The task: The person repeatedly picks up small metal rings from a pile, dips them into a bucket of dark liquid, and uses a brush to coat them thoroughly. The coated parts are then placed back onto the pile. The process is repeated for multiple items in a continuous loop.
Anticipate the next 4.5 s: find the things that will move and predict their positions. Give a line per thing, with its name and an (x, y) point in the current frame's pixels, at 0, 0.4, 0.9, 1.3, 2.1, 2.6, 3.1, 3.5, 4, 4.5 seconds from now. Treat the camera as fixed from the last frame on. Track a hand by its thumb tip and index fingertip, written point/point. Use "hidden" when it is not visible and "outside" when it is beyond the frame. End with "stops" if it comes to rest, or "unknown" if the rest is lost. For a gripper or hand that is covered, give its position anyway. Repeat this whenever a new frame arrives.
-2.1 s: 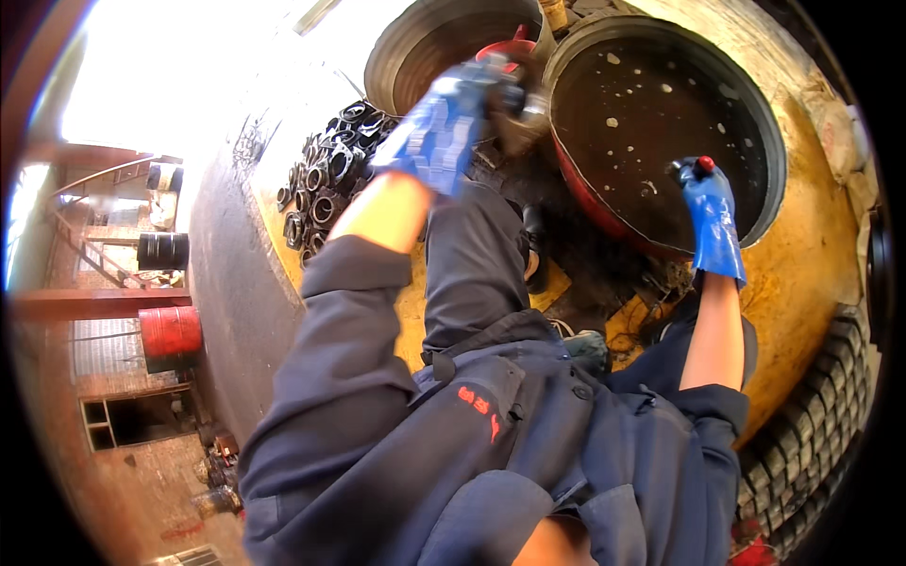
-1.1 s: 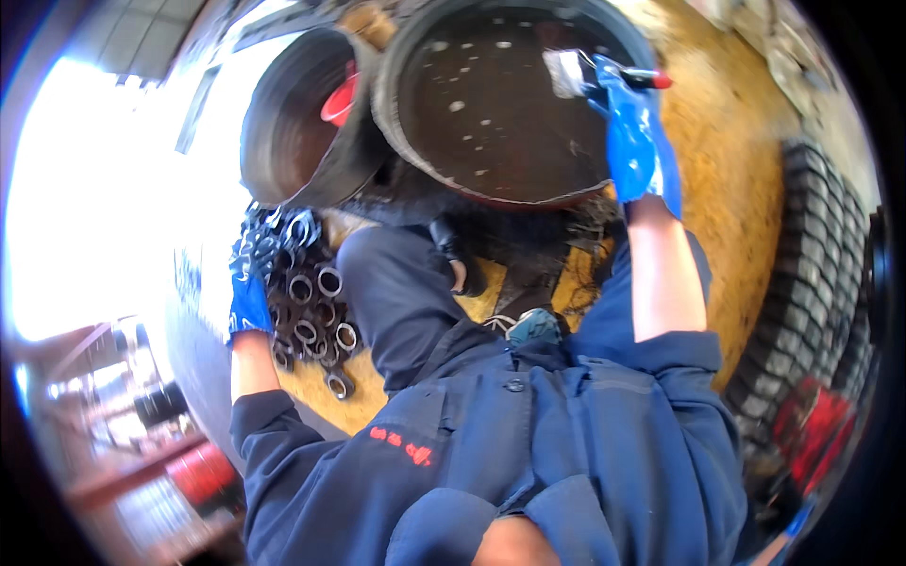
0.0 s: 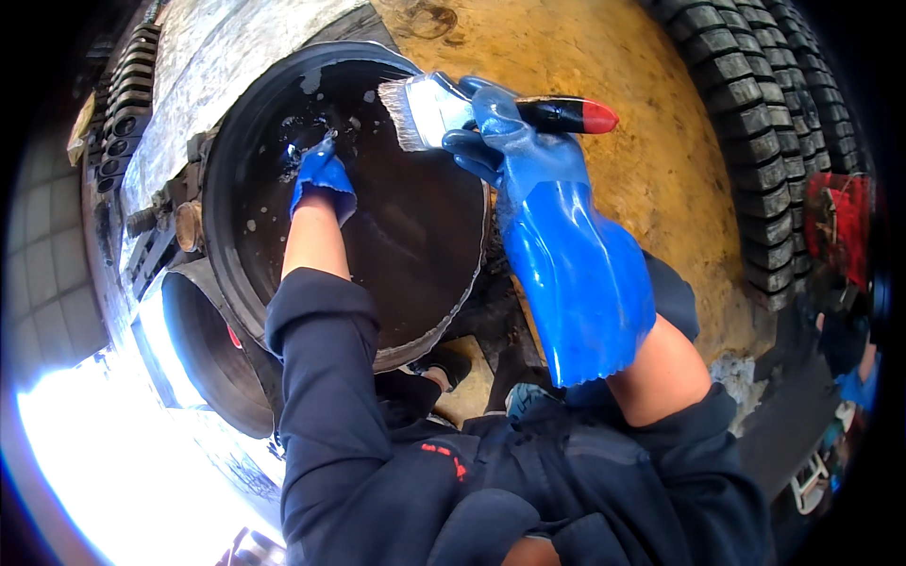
paintbrush with red-tipped black handle: (493, 113) (484, 104) (498, 105) (493, 97) (421, 139) (386, 221) (382, 226) (365, 242) (375, 241) (386, 233)
square black metal flange with ring: hidden hidden hidden hidden (365, 203) (353, 297) (361, 299) (354, 283) (348, 287) (349, 292)
left hand: (342, 138)/(337, 135) (382, 136)/(370, 138) (386, 160)/(376, 162) (383, 154)/(382, 153) (348, 236)/(356, 212) (336, 299)/(321, 285) (321, 301)/(327, 292) (317, 292)/(318, 273) (304, 290)/(315, 281) (306, 292)/(321, 282)
right hand: (513, 143)/(504, 153) (511, 139)/(499, 151) (527, 135)/(513, 148) (496, 103)/(488, 121) (417, 136)/(421, 144) (378, 241)/(393, 225) (362, 237)/(378, 244) (345, 256)/(360, 256) (363, 252)/(377, 252) (372, 237)/(384, 233)

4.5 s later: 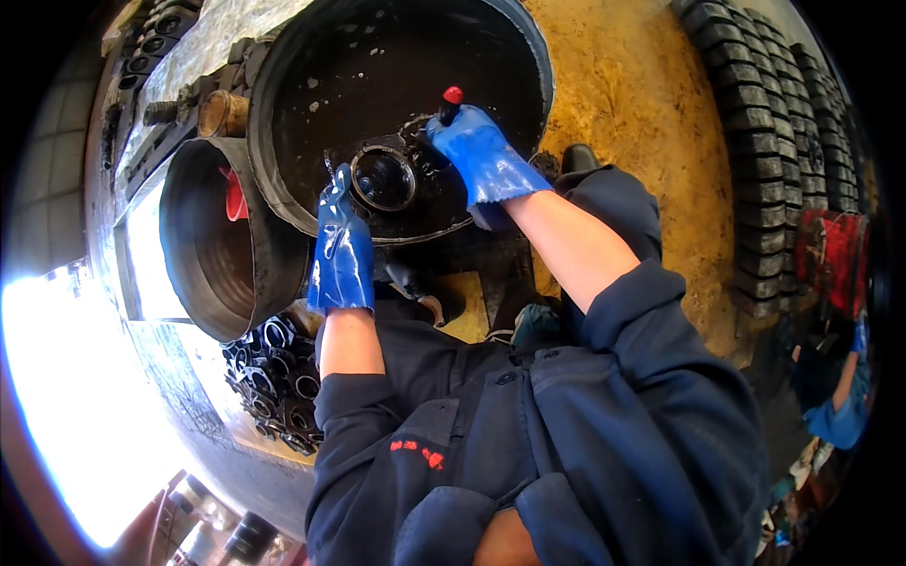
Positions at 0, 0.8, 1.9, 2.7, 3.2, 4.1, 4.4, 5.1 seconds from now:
paintbrush with red-tipped black handle: (439, 125) (420, 105) (411, 202) (441, 110) (445, 137) (442, 113) (414, 107) (459, 106)
square black metal flange with ring: (381, 177) (377, 178) (381, 183) (368, 165) (357, 175) (385, 180) (392, 181) (375, 171)
left hand: (340, 164)/(354, 163) (337, 171)/(345, 165) (338, 165)/(367, 176) (330, 176)/(339, 194) (318, 191)/(319, 199) (333, 171)/(350, 165) (338, 163)/(352, 158) (333, 161)/(351, 159)
right hand: (427, 122)/(434, 126) (422, 125)/(426, 127) (410, 213)/(404, 205) (435, 130)/(438, 144) (431, 143)/(445, 144) (435, 106)/(441, 117) (406, 115)/(406, 123) (455, 109)/(453, 120)

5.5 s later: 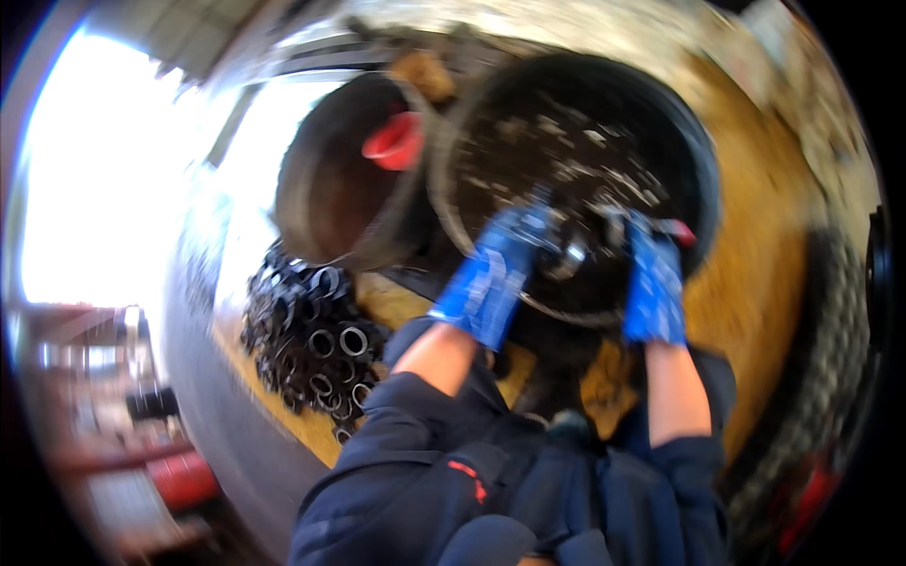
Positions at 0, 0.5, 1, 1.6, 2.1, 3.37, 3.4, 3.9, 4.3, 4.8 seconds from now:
paintbrush with red-tipped black handle: (640, 226) (644, 213) (625, 221) (615, 236) (627, 240) (604, 240) (596, 240) (572, 247) (583, 245) (565, 244)
square black metal flange with ring: (561, 249) (571, 238) (582, 235) (578, 233) (597, 245) (564, 247) (556, 247) (554, 238) stops
left hand: (542, 211)/(549, 218) (581, 239)/(568, 232) (562, 248)/(565, 244) (579, 239)/(575, 208) (604, 293)/(592, 235) (557, 208)/(551, 219) (554, 207)/(549, 219) (552, 207)/(539, 221) (550, 204)/(534, 210) (547, 206)/(532, 210)
right hand: (621, 225)/(614, 230) (640, 213)/(629, 218) (633, 208)/(620, 217) (619, 231)/(615, 243) (622, 236)/(608, 236) (598, 242)/(606, 245) (588, 242)/(597, 245) (570, 245)/(572, 230) (575, 236)/(569, 243) (566, 253)/(569, 242)

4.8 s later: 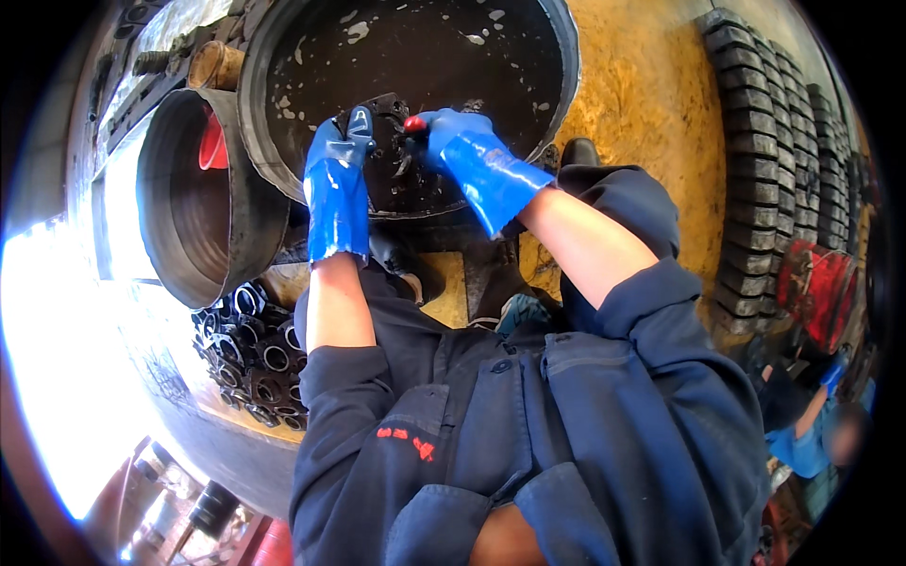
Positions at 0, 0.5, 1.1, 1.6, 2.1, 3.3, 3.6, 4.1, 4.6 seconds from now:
paintbrush with red-tipped black handle: (412, 139) (433, 118) (431, 115) (432, 102) (425, 113) (464, 120) (468, 116) (475, 111) (483, 119)
square black metal flange with ring: (388, 136) (377, 136) (377, 132) (383, 130) (390, 153) (433, 132) (428, 120) (431, 102) (454, 128)
left hand: (364, 114)/(358, 125) (382, 151)/(369, 141) (394, 152)/(380, 134) (379, 121)/(380, 120) (371, 121)/(377, 106) (446, 155)/(419, 144) (440, 136)/(414, 132) (442, 112)/(429, 118) (436, 88)/(424, 111)
right hand: (415, 147)/(417, 134) (420, 128)/(426, 139) (417, 125)/(431, 128) (412, 119)/(425, 118) (420, 132)/(424, 123) (444, 138)/(451, 130) (454, 135)/(465, 130) (457, 128)/(468, 125) (466, 131)/(463, 120)

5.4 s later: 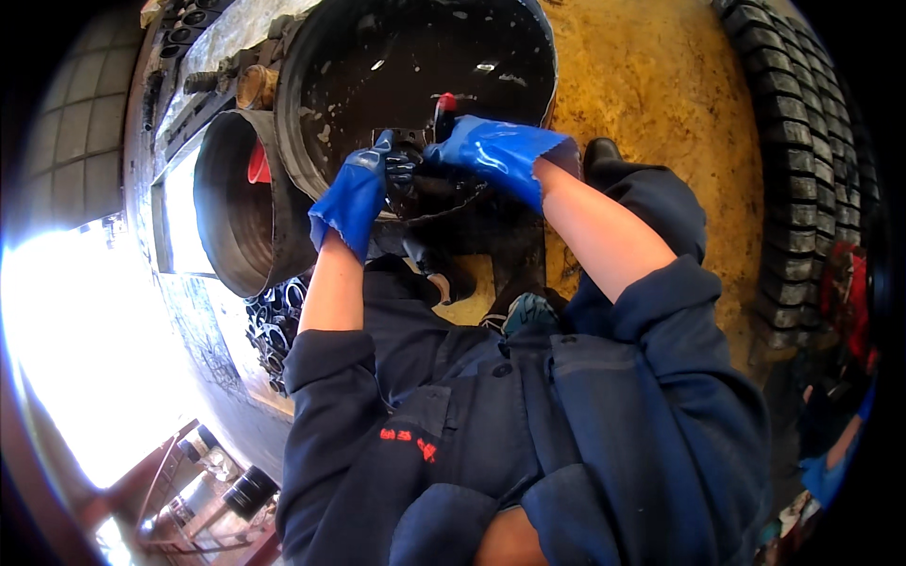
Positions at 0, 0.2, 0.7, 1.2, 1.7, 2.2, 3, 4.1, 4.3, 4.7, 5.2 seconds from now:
paintbrush with red-tipped black handle: (440, 137) (426, 145) (435, 140) (435, 135) (449, 112) (430, 127) (414, 124) (438, 92) (455, 81) (467, 107) (410, 110)
square black metal flange with ring: (408, 161) (406, 165) (409, 163) (411, 140) (392, 145) (395, 143) (393, 154) (400, 152) (396, 146) (393, 149) (392, 155)
left hand: (373, 165)/(385, 142) (378, 156)/(386, 140) (399, 131)/(403, 143) (419, 156)/(407, 158) (367, 125)/(386, 148) (366, 127)/(381, 143) (364, 148)/(362, 144) (353, 167)/(353, 146) (354, 165)/(352, 145) (359, 157)/(357, 140) (354, 152)/(359, 140)
right hand: (424, 156)/(438, 151) (430, 158)/(437, 148) (428, 162)/(436, 154) (437, 152)/(450, 141) (452, 115)/(461, 109) (416, 137)/(429, 131) (417, 116)/(406, 125) (418, 85)/(425, 93) (432, 83)/(441, 91) (453, 107)/(469, 110) (413, 93)/(401, 102)

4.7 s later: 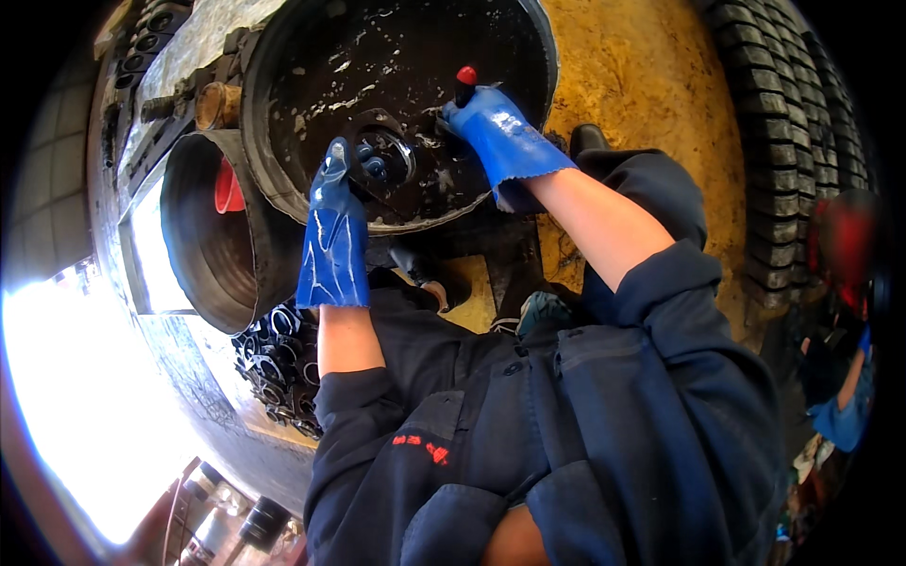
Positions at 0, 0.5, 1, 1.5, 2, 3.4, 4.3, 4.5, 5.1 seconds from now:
paintbrush with red-tipped black handle: (456, 103) (399, 110) (457, 119) (410, 86) (412, 122) (476, 98) (478, 89) stops
square black metal flange with ring: (379, 156) (377, 162) (354, 153) (389, 167) (387, 172) (450, 128) (448, 129) (447, 133) (444, 137)
left hand: (344, 167)/(338, 149) (335, 163)/(338, 150) (299, 151)/(308, 140) (331, 149)/(343, 141) (358, 142)/(370, 143) (457, 143)/(433, 132) (455, 146)/(433, 137) (454, 150)/(430, 142) (457, 154)/(425, 143)
right hand: (442, 105)/(457, 106) (402, 91)/(388, 103) (441, 119)/(453, 121) (396, 85)/(404, 94) (395, 129)/(392, 115) (434, 134)/(430, 118) (448, 128)/(442, 109) (446, 131)/(440, 110) (442, 133)/(436, 110)

